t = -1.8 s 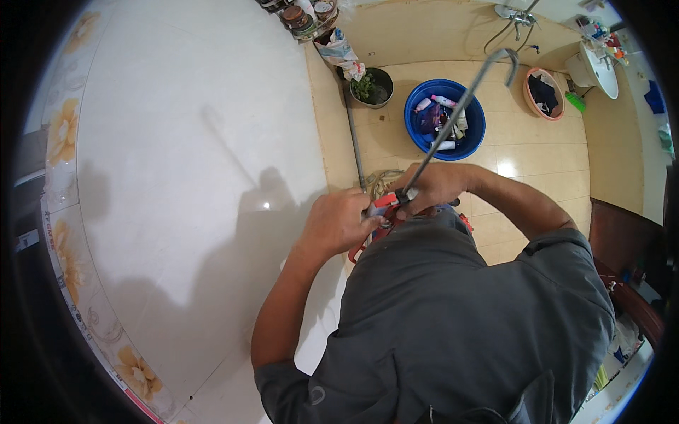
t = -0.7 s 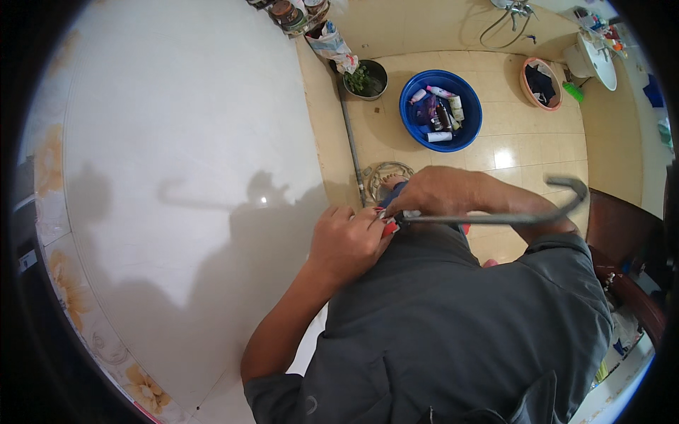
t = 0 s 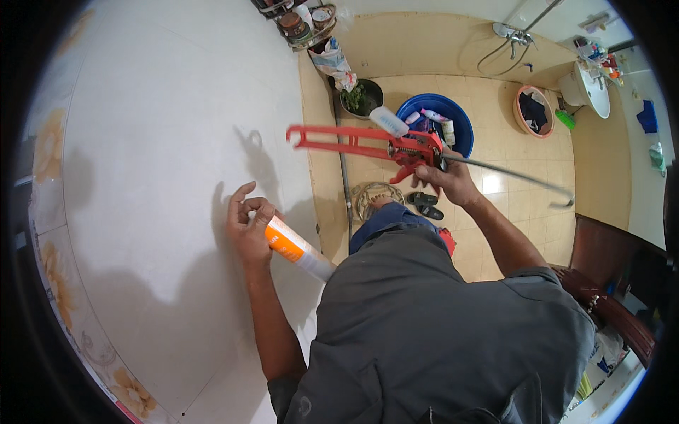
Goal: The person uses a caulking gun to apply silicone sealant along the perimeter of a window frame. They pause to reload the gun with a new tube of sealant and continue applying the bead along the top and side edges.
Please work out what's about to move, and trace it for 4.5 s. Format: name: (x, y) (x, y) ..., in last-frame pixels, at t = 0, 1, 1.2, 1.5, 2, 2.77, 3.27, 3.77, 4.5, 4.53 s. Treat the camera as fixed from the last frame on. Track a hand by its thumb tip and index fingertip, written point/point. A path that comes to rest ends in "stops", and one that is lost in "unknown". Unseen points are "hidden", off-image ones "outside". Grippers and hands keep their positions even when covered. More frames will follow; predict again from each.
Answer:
red caulking gun: (393, 146) (333, 166) (331, 168) (332, 169) (332, 172) (333, 180) (332, 186) stops
white and orange sealant tube: (297, 250) (345, 212) (344, 210) (343, 210) (346, 212) (348, 217) (348, 222) (347, 223) (344, 221) (342, 219)
left hand: (279, 205)/(263, 189) (364, 212)/(356, 190) (368, 214)/(359, 189) (368, 213)/(354, 192) (369, 216)/(351, 194) (367, 221)/(352, 202) (368, 226)/(354, 205) (365, 230)/(356, 211) (362, 230)/(347, 212) (364, 232)/(349, 212)
right hand: (420, 166)/(406, 150) (373, 197)/(355, 158) (374, 197)/(354, 159) (372, 199)/(355, 161) (372, 202)/(355, 166) (368, 205)/(346, 166) (367, 207)/(339, 175) (368, 205)/(337, 174) (363, 206)/(340, 179) (361, 204)/(340, 178)

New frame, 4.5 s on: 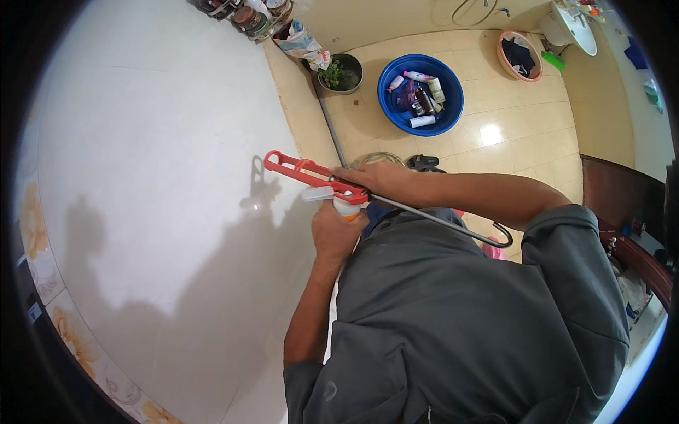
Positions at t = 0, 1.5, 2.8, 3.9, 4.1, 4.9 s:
red caulking gun: (329, 181) (348, 114) (336, 114) (301, 295) (302, 295) (284, 276)
white and orange sealant tube: (347, 209) (226, 123) (221, 151) (301, 289) (302, 290) (292, 269)
white plastic nozzle: hidden hidden (148, 419) (149, 403) (142, 410) (220, 305)
left hand: (372, 217)/(353, 200) (178, 111)/(198, 96) (269, 198)/(262, 109) (322, 285)/(299, 280) (320, 284)/(296, 281) (319, 273)/(282, 260)
right hand: (364, 188)/(335, 166) (362, 165)/(359, 144) (447, 104)/(420, 126) (149, 406)/(144, 403) (144, 415)/(139, 413) (237, 316)/(220, 313)

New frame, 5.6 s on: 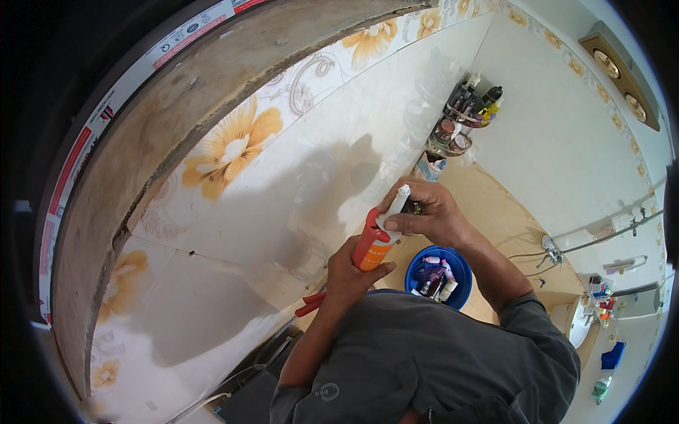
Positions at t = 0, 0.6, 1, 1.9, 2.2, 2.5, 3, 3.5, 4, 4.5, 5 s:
red caulking gun: (365, 246) (367, 250) (367, 249) (374, 257) (382, 265) (389, 245) (399, 235) (374, 224) (377, 230) (374, 231) (389, 248)
white and orange sealant tube: (377, 251) (380, 254) (380, 253) (386, 261) (391, 269) (399, 253) (407, 240) (364, 217) (372, 212) (355, 228) (374, 244)
white plastic nozzle: (396, 206) (396, 214) (392, 213) (410, 225) (425, 243) (431, 220) (450, 211) (323, 172) (330, 179) (335, 186) (382, 188)
left hand: (394, 265)/(373, 239) (396, 267)/(375, 244) (399, 263)/(376, 240) (402, 283)/(392, 250) (405, 288)/(401, 259) (419, 265)/(405, 244) (427, 249)/(411, 228) (398, 251)/(396, 234) (377, 251)/(390, 215) (377, 264)/(388, 222) (391, 272)/(397, 243)
right hand: (384, 227)/(384, 207) (387, 232)/(385, 213) (383, 227)/(382, 212) (411, 239)/(392, 238) (432, 256)/(414, 254) (429, 236)/(418, 231) (447, 226)/(435, 217) (360, 69)/(365, 34) (283, 19)/(289, 2) (421, 91)/(390, 76) (382, 217)/(368, 212)

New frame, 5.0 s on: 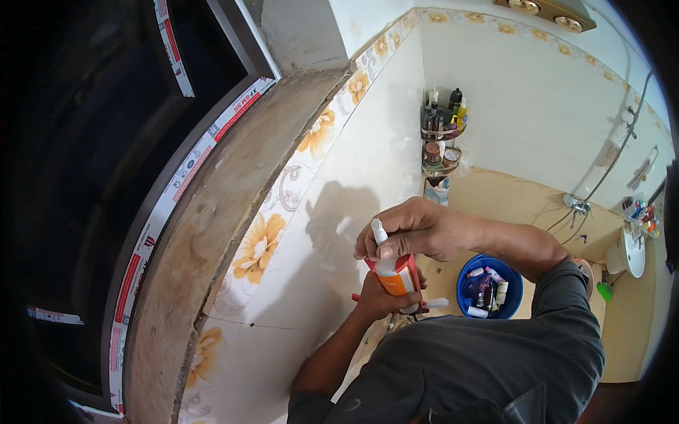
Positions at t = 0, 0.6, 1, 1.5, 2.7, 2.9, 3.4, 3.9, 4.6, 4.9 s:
red caulking gun: (410, 280) (424, 194) (441, 138) (392, 112) (468, 9) outside hidden hidden hidden hidden
white and orange sealant tube: (396, 281) (371, 176) (360, 97) (256, 69) outside hidden hidden hidden hidden hidden
white plastic nozzle: (381, 235) (251, 83) (196, 19) (82, 66) hidden hidden hidden hidden hidden hidden
left hand: (419, 298)/(415, 272) (408, 176)/(384, 137) (356, 71)/(347, 66) (201, 47)/(259, 29) unknown
right hand: (380, 259)/(371, 259) (467, 317)/(439, 311) (449, 212)/(403, 181) (403, 219)/(386, 195) (494, 149)/(401, 110) (498, 78)/(384, 55) unknown

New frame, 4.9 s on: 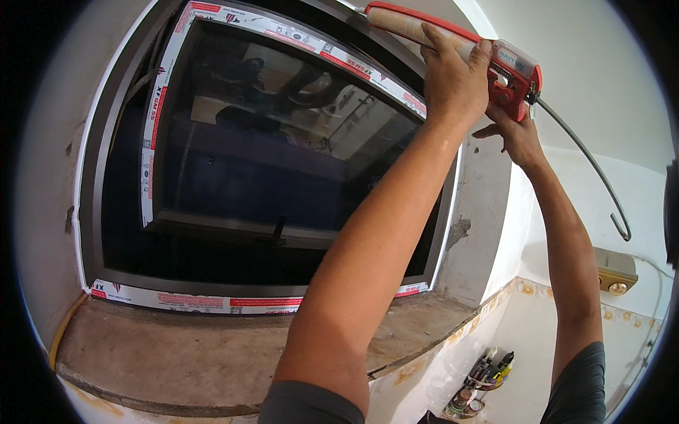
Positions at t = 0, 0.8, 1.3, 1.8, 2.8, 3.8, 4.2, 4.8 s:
red caulking gun: (490, 64) (484, 55) (486, 59) (487, 64) (492, 77) (498, 92) (500, 99) (504, 108)
white and orange sealant tube: (428, 34) (422, 26) (421, 30) (423, 33) (433, 46) (449, 62) (453, 67) (459, 77)
white plastic nozzle: (360, 11) hidden hidden hidden (373, 17) (392, 30) (398, 34) (409, 43)
left hand: (488, 46)/(421, 25) (479, 39)/(415, 24) (479, 44)/(415, 25) (479, 50)/(416, 29) (502, 83)/(440, 48) (516, 117)/(465, 73) (522, 125)/(471, 88) (519, 144)/(476, 99)
right hand: (486, 99)/(481, 93) (482, 94)/(476, 87) (483, 93)/(472, 86) (483, 96)/(470, 89) (488, 110)/(479, 101) (496, 125)/(489, 116) (498, 129)/(490, 122) (499, 139)/(491, 132)

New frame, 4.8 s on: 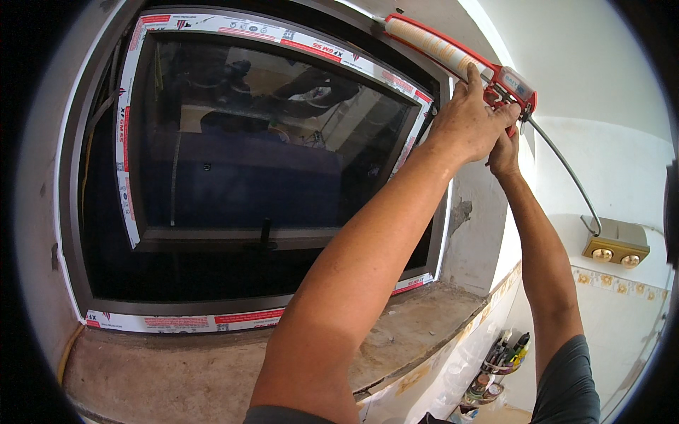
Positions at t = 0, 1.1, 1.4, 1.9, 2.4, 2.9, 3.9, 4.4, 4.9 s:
red caulking gun: (493, 77) (494, 88) (496, 91) (497, 96) (502, 103) (505, 112) (507, 114) (508, 118) (509, 121)
white and orange sealant tube: (439, 49) (445, 54) (447, 56) (451, 63) (456, 71) (463, 79) (468, 84) (471, 89) (473, 92)
white plastic nozzle: (379, 20) (392, 30) hidden hidden hidden (418, 48) (425, 55) (431, 58) (435, 62)
left hand: (515, 116)/(461, 70) (466, 49)/(459, 59) (477, 60)/(434, 66) (480, 70)/(444, 70) (495, 87)/(453, 82) (495, 101)/(452, 88) (519, 128)/(468, 91) (521, 135)/(473, 98) (523, 138)/(477, 102)
right hand: (493, 112)/(483, 106) (492, 118)/(478, 111) (492, 117)/(479, 116) (490, 124)/(480, 125) (495, 129)/(483, 128) (498, 136)/(484, 135) (495, 145)/(489, 138) (497, 149)/(491, 138) (499, 150)/(493, 139)

